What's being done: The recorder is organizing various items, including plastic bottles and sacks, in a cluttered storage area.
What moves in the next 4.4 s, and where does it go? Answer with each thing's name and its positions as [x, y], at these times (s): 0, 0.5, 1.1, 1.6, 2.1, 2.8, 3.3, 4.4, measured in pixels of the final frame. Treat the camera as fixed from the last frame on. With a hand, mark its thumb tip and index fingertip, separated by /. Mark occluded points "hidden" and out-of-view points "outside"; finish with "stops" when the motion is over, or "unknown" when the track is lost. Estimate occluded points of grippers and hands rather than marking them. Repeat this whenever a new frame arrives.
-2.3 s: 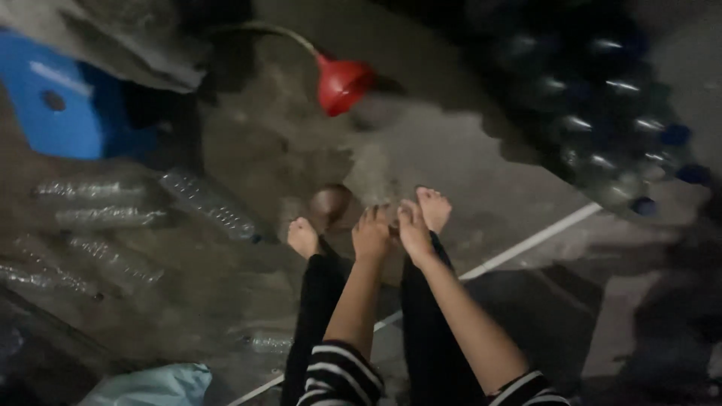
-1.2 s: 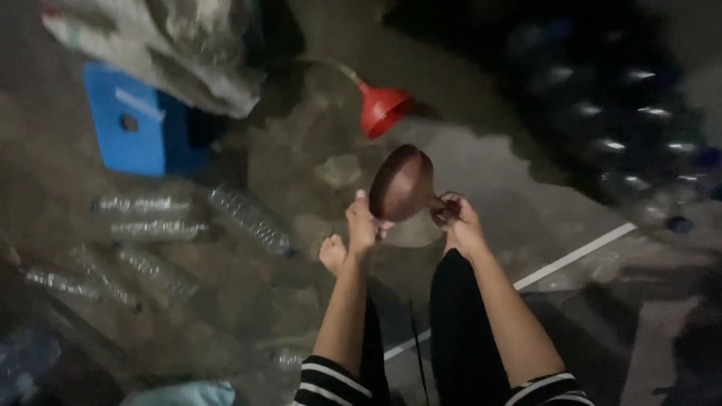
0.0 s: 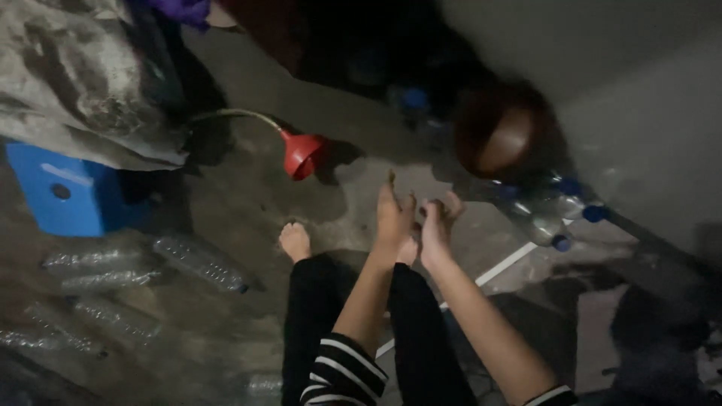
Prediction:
red funnel with hose: [303, 153] [306, 157] [325, 163] [523, 205] [560, 190] [559, 192] [559, 192] hidden
left hand: [411, 195]/[387, 168] [295, 210]/[287, 200] [296, 199]/[289, 188] [444, 191]/[438, 149] [509, 216]/[507, 181] [487, 260]/[478, 218] outside outside
right hand: [432, 205]/[448, 195] [298, 175]/[302, 166] [312, 176]/[315, 174] [510, 252]/[510, 262] [533, 226]/[534, 222] [486, 255]/[515, 240] outside/[372, 365] outside

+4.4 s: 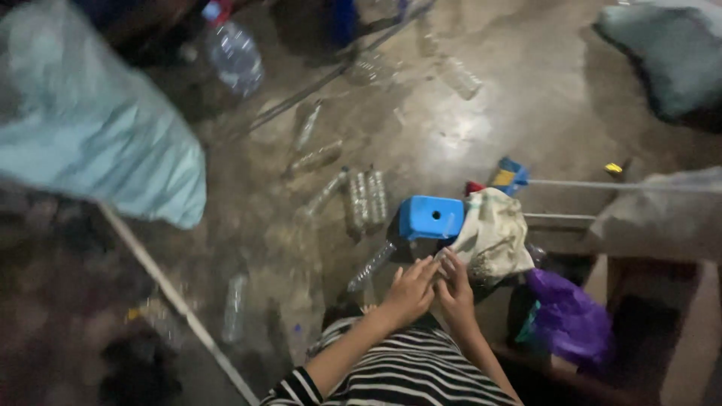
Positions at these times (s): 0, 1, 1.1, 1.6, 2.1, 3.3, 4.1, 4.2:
frayed white sack with green stripes: [493, 235] [493, 235] [493, 235] [493, 235] [493, 235] [496, 231] [518, 216] [526, 213]
left hand: [433, 290]/[437, 261] [445, 216]/[432, 191] [447, 216]/[436, 190] [479, 229]/[478, 210] [524, 257]/[531, 233] [496, 250]/[493, 244] [517, 255]/[504, 237] [524, 255]/[513, 233]
right hand: [440, 280]/[447, 250] [453, 199]/[440, 177] [457, 198]/[445, 175] [490, 220]/[486, 196] [535, 265]/[543, 238] [480, 253]/[482, 252] [517, 241]/[518, 239] [525, 234]/[526, 232]

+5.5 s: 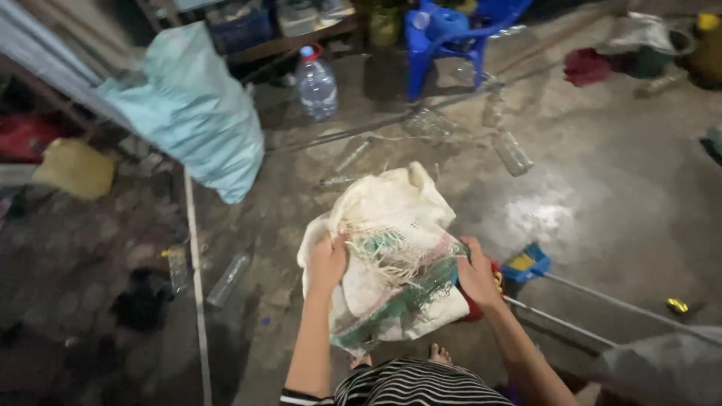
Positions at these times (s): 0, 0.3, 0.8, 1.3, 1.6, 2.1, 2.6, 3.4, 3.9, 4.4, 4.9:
frayed white sack with green stripes: [389, 257] [346, 286] [282, 290] [302, 264] [360, 226] [404, 216] [386, 232] [322, 205] [367, 258] [366, 245] [384, 251]
left hand: [344, 232]/[338, 240] [273, 275]/[268, 275] [237, 249]/[250, 248] [300, 252]/[277, 231] [341, 295]/[302, 253] [389, 239]/[392, 224] [374, 175]/[369, 167] [306, 156]/[311, 156] [348, 245]/[324, 199] [293, 188]/[276, 175] [378, 188]/[356, 174]
right hand: [463, 258]/[460, 240] [410, 230]/[407, 220] [326, 332]/[317, 257] [357, 215]/[350, 203] [379, 172]/[373, 159] [428, 146]/[428, 126] [429, 260]/[436, 238] [375, 245]/[371, 249] [352, 183]/[340, 181] [426, 270]/[419, 273] [354, 231]/[349, 213]

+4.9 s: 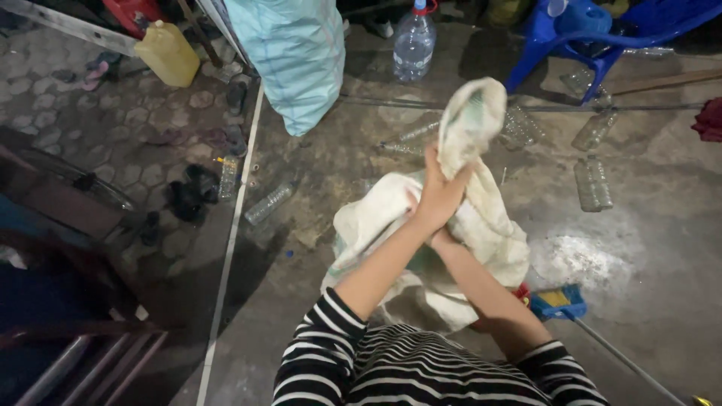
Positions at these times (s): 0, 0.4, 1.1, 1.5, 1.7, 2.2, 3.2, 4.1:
frayed white sack with green stripes: [440, 231] [454, 200] [393, 236] [331, 266] [315, 248] [303, 216] [287, 226] [264, 240]
left hand: [471, 166]/[451, 145] [398, 237]/[374, 185] [402, 240]/[414, 225] [356, 259]/[358, 245] [246, 246]/[237, 241] [237, 192]/[252, 185] [266, 197]/[272, 191] [174, 257]/[171, 245]
right hand: [419, 201]/[419, 182] [475, 155]/[465, 149] [412, 199]/[416, 196] [340, 221]/[332, 210] [329, 208]/[324, 191] [368, 240]/[359, 235] [317, 214]/[305, 192] [340, 161]/[341, 153]

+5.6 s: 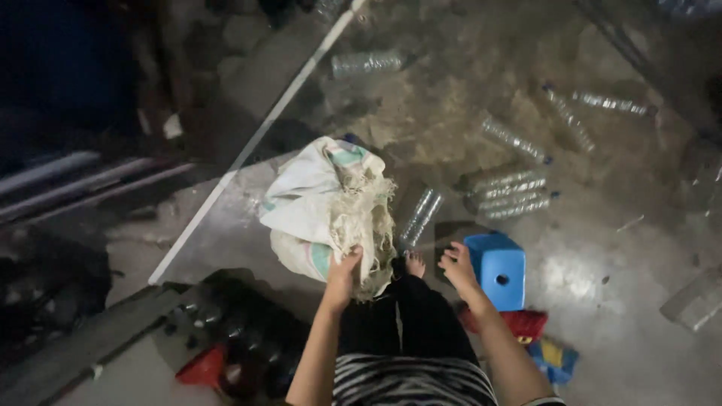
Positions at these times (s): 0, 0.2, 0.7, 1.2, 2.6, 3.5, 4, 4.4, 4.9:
frayed white sack with green stripes: [329, 214] [332, 195] [340, 193] [352, 197] [562, 358] outside outside outside outside
clear plastic bottle with blue cap: [421, 218] [421, 218] [421, 218] [418, 221] outside outside outside outside outside
left hand: [358, 249]/[360, 234] [365, 233]/[362, 222] [372, 241]/[372, 240] [397, 241]/[397, 243] outside/[570, 399] outside outside outside outside
right hand: [441, 254]/[451, 239] [438, 258]/[448, 251] [416, 236]/[419, 225] [403, 237]/[406, 225] outside outside outside outside outside

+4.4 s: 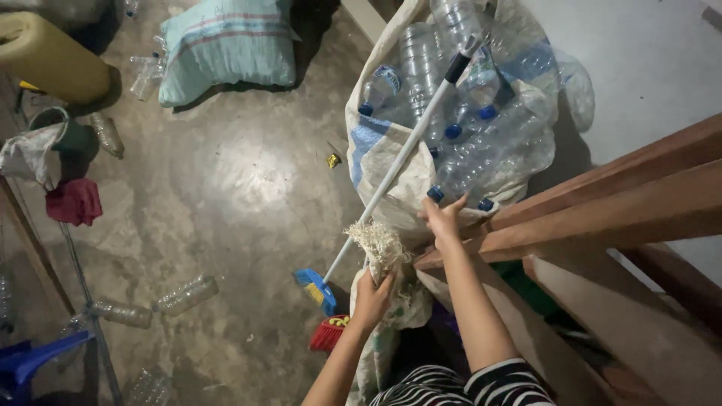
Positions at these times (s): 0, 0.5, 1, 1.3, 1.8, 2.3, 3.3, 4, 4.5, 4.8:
frayed white sack with green stripes: [386, 299] [390, 302] [382, 297] [339, 309] outside outside [425, 330] outside outside outside
left hand: [391, 273]/[390, 260] [396, 271]/[395, 263] [380, 274]/[378, 262] [333, 302]/[325, 290] outside outside [455, 358]/[452, 334] outside outside outside
right hand: [428, 198]/[469, 193] [434, 193]/[448, 200] [407, 224]/[419, 204] [339, 296]/[335, 275] outside outside [449, 345]/[450, 326] outside outside outside

